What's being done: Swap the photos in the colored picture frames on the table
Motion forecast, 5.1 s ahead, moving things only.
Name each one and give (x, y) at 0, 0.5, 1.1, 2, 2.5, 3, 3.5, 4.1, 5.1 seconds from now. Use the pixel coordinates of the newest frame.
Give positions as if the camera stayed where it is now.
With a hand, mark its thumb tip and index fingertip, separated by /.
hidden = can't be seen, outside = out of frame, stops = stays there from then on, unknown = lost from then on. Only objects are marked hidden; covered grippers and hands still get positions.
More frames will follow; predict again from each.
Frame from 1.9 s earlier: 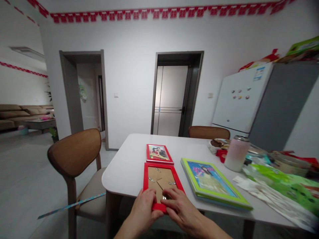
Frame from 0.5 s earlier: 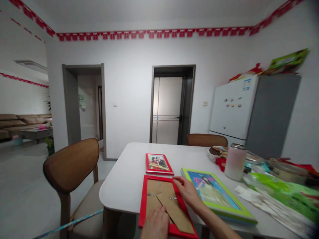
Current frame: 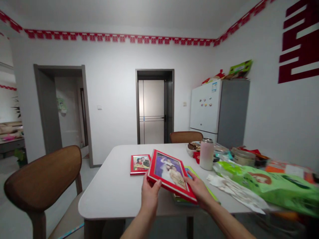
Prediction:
red picture frame with purple wedding photo: (170, 174) (189, 181) stops
red picture frame for couple photo: (141, 163) (141, 163) (142, 167) (132, 184) (134, 194) (138, 198) stops
brown backing board with stand: hidden hidden hidden (136, 186) (135, 194) (139, 195) (141, 198) (139, 197) (140, 195)
left hand: (159, 180)/(151, 171) (170, 195)/(167, 182) (135, 201)/(134, 187) (134, 198)/(130, 190) (125, 218)/(117, 204) (132, 228)/(132, 210) (134, 230)/(134, 213) (134, 228)/(134, 207) (135, 230)/(134, 207)
right hand: (179, 177)/(177, 171) (197, 176)/(193, 173) (144, 184)/(140, 174) (139, 196)/(139, 182) (142, 222)/(134, 214) (142, 212)/(137, 216) (149, 194)/(147, 196) (134, 192)/(133, 194) (144, 203)/(144, 196)

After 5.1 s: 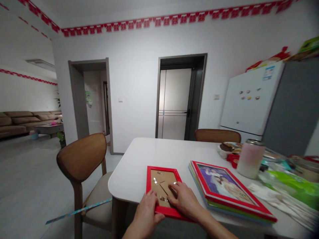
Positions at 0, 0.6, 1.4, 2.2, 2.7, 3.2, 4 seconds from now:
red picture frame for couple photo: (166, 189) (172, 193) hidden (172, 190) (173, 195) stops
brown backing board with stand: (165, 188) (153, 181) (135, 186) (129, 186) stops
photo of couple in red dress and dark suit: hidden (168, 172) (168, 172) (152, 186) (148, 190) (148, 186) (178, 185)
left hand: (162, 220)/(160, 197) (139, 183)/(139, 175) (131, 184)/(130, 175) (139, 175)/(138, 169) (136, 190)/(131, 184) (142, 190)/(142, 187) (173, 213)/(167, 188)
right hand: (170, 196)/(169, 189) (161, 183)/(160, 175) unknown

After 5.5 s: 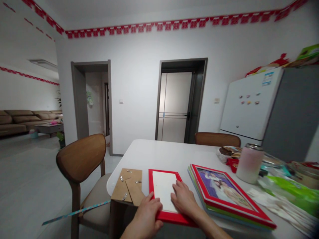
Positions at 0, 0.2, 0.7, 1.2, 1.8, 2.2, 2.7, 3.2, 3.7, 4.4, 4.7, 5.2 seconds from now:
red picture frame for couple photo: (167, 193) (167, 194) (168, 194) (168, 194) (168, 194) (168, 194) (168, 193) (167, 192) (167, 193) (168, 196) (168, 199) (162, 171)
brown backing board with stand: (129, 186) (129, 186) (129, 184) (130, 185) (166, 185) (171, 190) (169, 193) (168, 191) (167, 194) (165, 197) (166, 199) hidden
left hand: (160, 225)/(163, 209) (159, 224)/(162, 215) (137, 217)/(140, 193) (119, 200)/(124, 194) (150, 196)/(156, 192) (163, 211)/(163, 203) (165, 221)/(161, 200) (166, 221)/(162, 201) (165, 222)/(162, 203) (165, 228)/(160, 210) outside/(162, 208) (165, 187)/(163, 187)
right hand: (174, 193)/(173, 184) (172, 193)/(172, 191) (158, 184)/(159, 177) (164, 198)/(164, 203) (173, 195)/(170, 183) (175, 206)/(172, 194) (175, 189)/(173, 190) (171, 205)/(165, 205) (166, 208)/(161, 203) (159, 185)/(158, 188) (163, 177)/(162, 180) (177, 182)/(170, 184)

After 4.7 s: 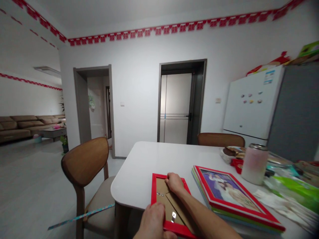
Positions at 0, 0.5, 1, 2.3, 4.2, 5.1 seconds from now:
red picture frame with purple wedding photo: (229, 192) (229, 192) (229, 192) (168, 169) hidden (167, 159)
red picture frame for couple photo: (172, 201) (165, 172) (228, 171) (168, 156) (183, 167) (182, 199)
brown backing board with stand: (171, 200) hidden hidden hidden hidden (183, 198)
photo of couple in red dress and dark suit: hidden hidden (227, 170) (168, 155) (184, 165) hidden
green picture frame: (225, 212) (225, 212) (225, 212) (166, 174) hidden (169, 172)
left hand: outside/(167, 210) (169, 189)/(167, 189) (208, 173)/(199, 167) (156, 165)/(151, 158) (183, 177)/(179, 171) (190, 229)/(194, 213)
right hand: (166, 179)/(166, 182) (181, 184)/(174, 186) (238, 171)/(235, 171) (183, 159)/(182, 157) unknown

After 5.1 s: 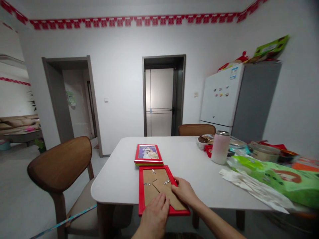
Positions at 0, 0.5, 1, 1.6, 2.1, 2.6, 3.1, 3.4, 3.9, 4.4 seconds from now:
red picture frame for couple photo: (160, 189) (160, 194) (157, 193) (158, 192) (157, 192) (157, 193) (161, 192) (161, 191) (162, 188) (165, 192)
brown backing board with stand: (159, 188) (158, 193) (153, 193) (156, 192) (155, 192) (153, 191) (127, 186) (120, 189) (116, 191) (116, 191)
photo of couple in red dress and dark suit: hidden hidden hidden hidden hidden hidden (159, 191) (159, 191) (160, 180) (139, 188)
left hand: (166, 214)/(170, 200) (155, 230)/(151, 202) (153, 227)/(149, 208) (154, 227)/(151, 200) (154, 228)/(150, 197) (153, 227)/(148, 194) (119, 187)/(119, 178) (110, 192)/(110, 181) (171, 201)/(170, 182) (124, 194)/(121, 183)
right hand: (174, 186)/(168, 181) (171, 187)/(167, 184) (160, 208)/(154, 209) (146, 184)/(145, 188) (151, 174)/(151, 173) (163, 195)/(159, 188) (158, 182)/(157, 173) (176, 186)/(175, 178) (171, 177)/(173, 166) (178, 184)/(175, 179)

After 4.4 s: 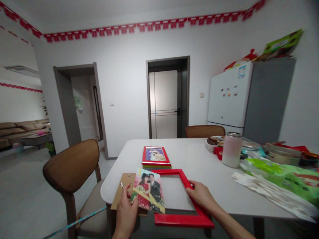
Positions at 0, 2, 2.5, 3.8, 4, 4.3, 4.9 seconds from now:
brown backing board with stand: (126, 189) (126, 189) (126, 189) (175, 194) stops
photo of couple in red dress and dark suit: (149, 190) (175, 193) (175, 195) hidden hidden hidden hidden
left hand: (135, 195)/(131, 184) (166, 219)/(160, 197) (161, 225)/(154, 196) (171, 217)/(169, 198) (170, 212)/(170, 201) (179, 226)/(174, 210) (178, 224)/(170, 201)
right hand: (189, 187)/(185, 182) (180, 181)/(177, 182) (178, 182)/(181, 183) (189, 208)/(182, 196) (188, 208)/(181, 197) (187, 196)/(181, 189) (184, 193)/(182, 192)

